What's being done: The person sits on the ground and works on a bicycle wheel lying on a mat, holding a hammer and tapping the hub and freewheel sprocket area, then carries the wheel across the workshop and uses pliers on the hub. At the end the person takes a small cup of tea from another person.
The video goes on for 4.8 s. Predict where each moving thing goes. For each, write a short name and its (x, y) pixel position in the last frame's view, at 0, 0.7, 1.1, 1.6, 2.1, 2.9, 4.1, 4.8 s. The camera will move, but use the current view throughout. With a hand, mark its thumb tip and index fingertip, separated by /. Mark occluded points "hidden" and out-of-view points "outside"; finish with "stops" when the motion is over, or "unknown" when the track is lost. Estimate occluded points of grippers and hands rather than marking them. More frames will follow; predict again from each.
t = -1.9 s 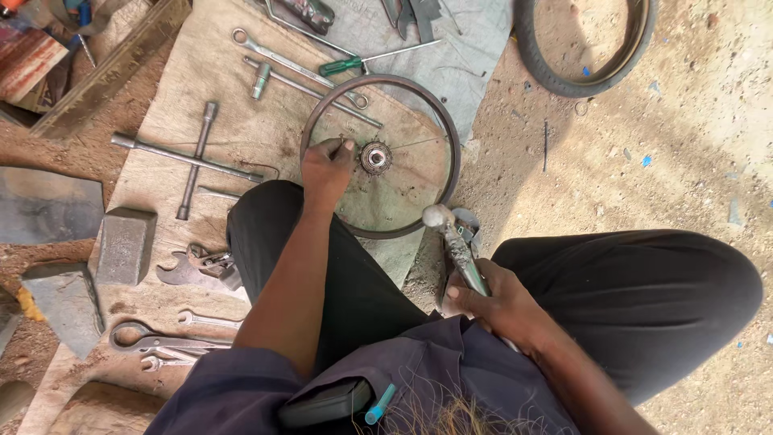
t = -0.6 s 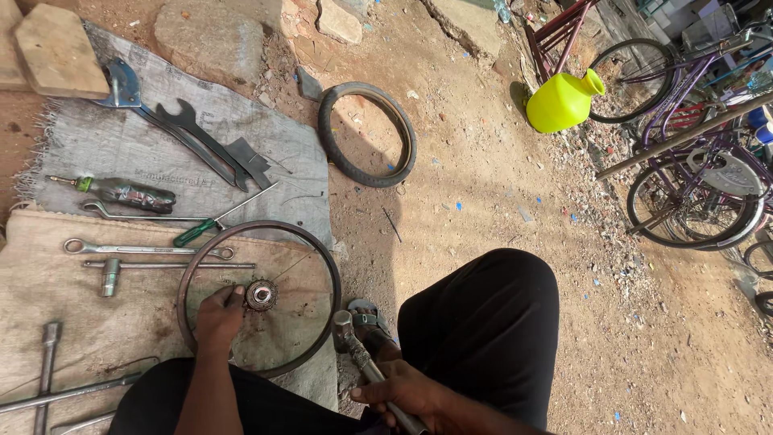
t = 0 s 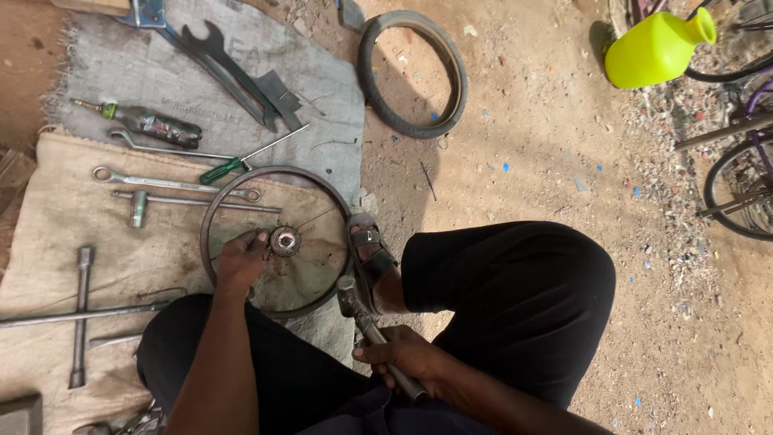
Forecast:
metal ball-peen hammer: (372, 332) (386, 310) (413, 232) (361, 208) (349, 217) (342, 229) (355, 217) (404, 202)
left hand: (266, 230)/(266, 229) (271, 218)/(270, 211) (292, 219)/(294, 209) (297, 224)/(303, 221) (296, 223)/(302, 219) (298, 228)/(301, 222) (297, 231)/(301, 228) (302, 234)/(308, 225)
right hand: (357, 354)/(368, 357) (370, 327)/(378, 331) (399, 264)/(396, 259) (338, 208)/(350, 221) (327, 222)/(341, 233) (320, 236)/(332, 242) (333, 217)/(339, 224) (368, 204)/(372, 207)

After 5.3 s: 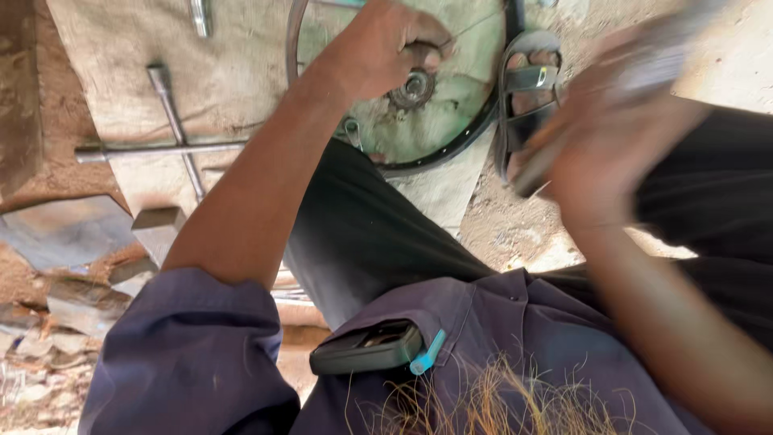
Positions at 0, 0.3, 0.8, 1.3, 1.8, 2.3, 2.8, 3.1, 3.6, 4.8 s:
metal ball-peen hammer: (622, 87) (651, 69) (651, 94) (499, 93) (488, 101) (500, 90) (497, 78) (527, 75) (481, 89) (480, 67)
left hand: (432, 63)/(444, 45) (434, 60)/(444, 45) (433, 62)/(438, 47) (430, 62)/(431, 48) (421, 60)/(422, 46) (423, 72)/(422, 55) (385, 62)/(384, 56) (402, 29)/(400, 26) (410, 33)/(410, 25) (398, 40)/(402, 28)
right hand: (473, 106)/(493, 95) (593, 51)/(606, 37) (535, 89)/(536, 87) (455, 111)/(472, 101) (451, 85)/(472, 97) (444, 60)/(473, 67) (449, 62)/(471, 66) (489, 48)/(496, 53) (442, 88)/(456, 91) (417, 25)/(436, 22)

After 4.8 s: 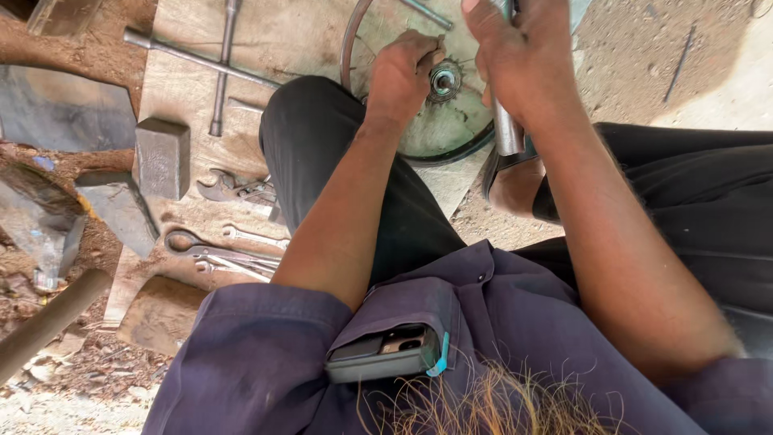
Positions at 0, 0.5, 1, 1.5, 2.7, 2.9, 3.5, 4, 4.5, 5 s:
metal ball-peen hammer: (504, 60) (473, 77) (502, 69) (521, 73) (478, 106) (526, 78) (473, 111) (491, 95) (528, 79) (520, 79)
left hand: (430, 53)/(435, 44) (431, 63)/(439, 51) (440, 65)/(444, 54) (438, 71)/(443, 61) (435, 82)/(436, 74) (432, 84)/(441, 75) (432, 86)/(437, 77) (433, 91)/(440, 79) (437, 87)/(438, 78) (412, 48)/(405, 47)
right hand: (469, 6)/(477, 22) (449, 61)/(455, 68) (480, 26)/(479, 33) (500, 27)/(502, 34) (456, 95)/(473, 115) (507, 49)/(511, 48) (458, 91)/(472, 104) (476, 83)/(487, 95) (501, 68)/(505, 69) (501, 87)/(520, 72)

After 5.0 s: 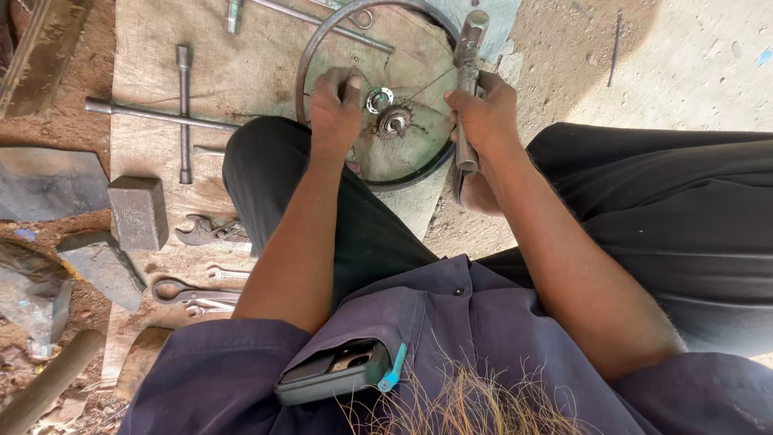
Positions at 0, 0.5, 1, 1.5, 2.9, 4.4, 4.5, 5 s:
metal ball-peen hammer: (466, 87) (502, 73) (502, 73) (502, 73) (502, 73) (518, 61) (516, 63) (512, 56)
left hand: (363, 74)/(358, 74) (386, 114)/(389, 100) (383, 121)/(377, 101) (387, 74)/(377, 76) (388, 71)/(391, 90) (381, 64)/(375, 65) (388, 62)/(381, 59) (391, 75)/(390, 67)
right hand: (451, 97)/(469, 80) (438, 111)/(439, 95) (401, 110)/(404, 105) (404, 78)/(404, 81) (415, 70)/(418, 77) (512, 79)/(532, 75) (509, 83)/(530, 79) (500, 73)/(512, 80)

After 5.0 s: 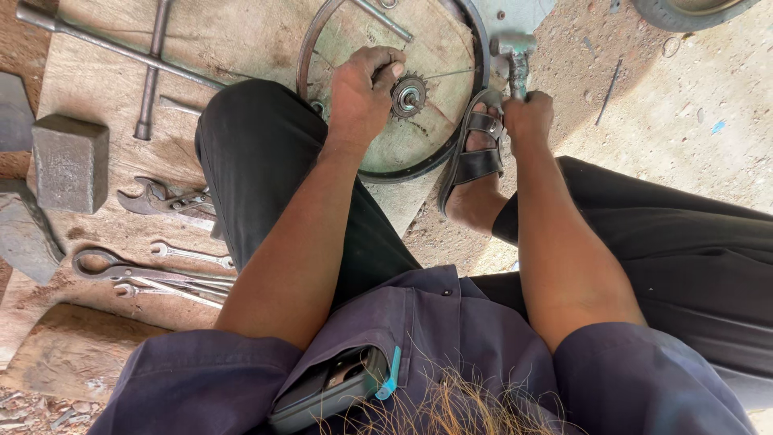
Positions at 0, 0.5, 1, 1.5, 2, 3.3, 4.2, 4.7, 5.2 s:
metal ball-peen hammer: (517, 75) (506, 99) (486, 144) (447, 146) (464, 144) (513, 145) (448, 168) (511, 82) (505, 52)
left hand: (399, 66)/(399, 57) (403, 67)/(402, 60) (398, 82)/(407, 76) (393, 98)/(398, 94) (380, 106)/(392, 102) (375, 111)/(393, 107) (379, 125)/(379, 120) (378, 85)/(378, 81) (409, 101)/(400, 90)

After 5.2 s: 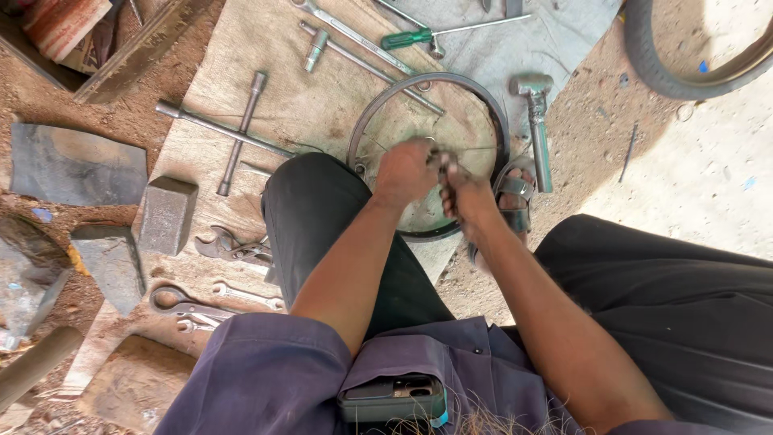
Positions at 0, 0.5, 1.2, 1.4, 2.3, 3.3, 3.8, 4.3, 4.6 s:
small bicycle wheel with hub and sprocket: (429, 157) (435, 153) (443, 153) (451, 150) (447, 133) (432, 130) (427, 134) (423, 141) (423, 141)
small metal punch: hidden (422, 130) (329, 91) (356, 88) (365, 58) hidden hidden hidden hidden
left hand: (441, 161)/(433, 152) (438, 120)/(429, 127) (333, 74)/(342, 70) (357, 67)/(367, 65) (367, 63)/(388, 58) (354, 67)/(348, 64) (362, 77)/(358, 69) (385, 110)/(377, 94) (429, 138)/(416, 134)
right hand: (442, 160)/(432, 177) (478, 119)/(462, 149) (456, 127)/(462, 142) (480, 118)/(480, 138) (499, 180)/(469, 145) (468, 161)/(432, 129) (431, 170)/(408, 109) (528, 140)/(553, 114) (523, 100)/(535, 117)

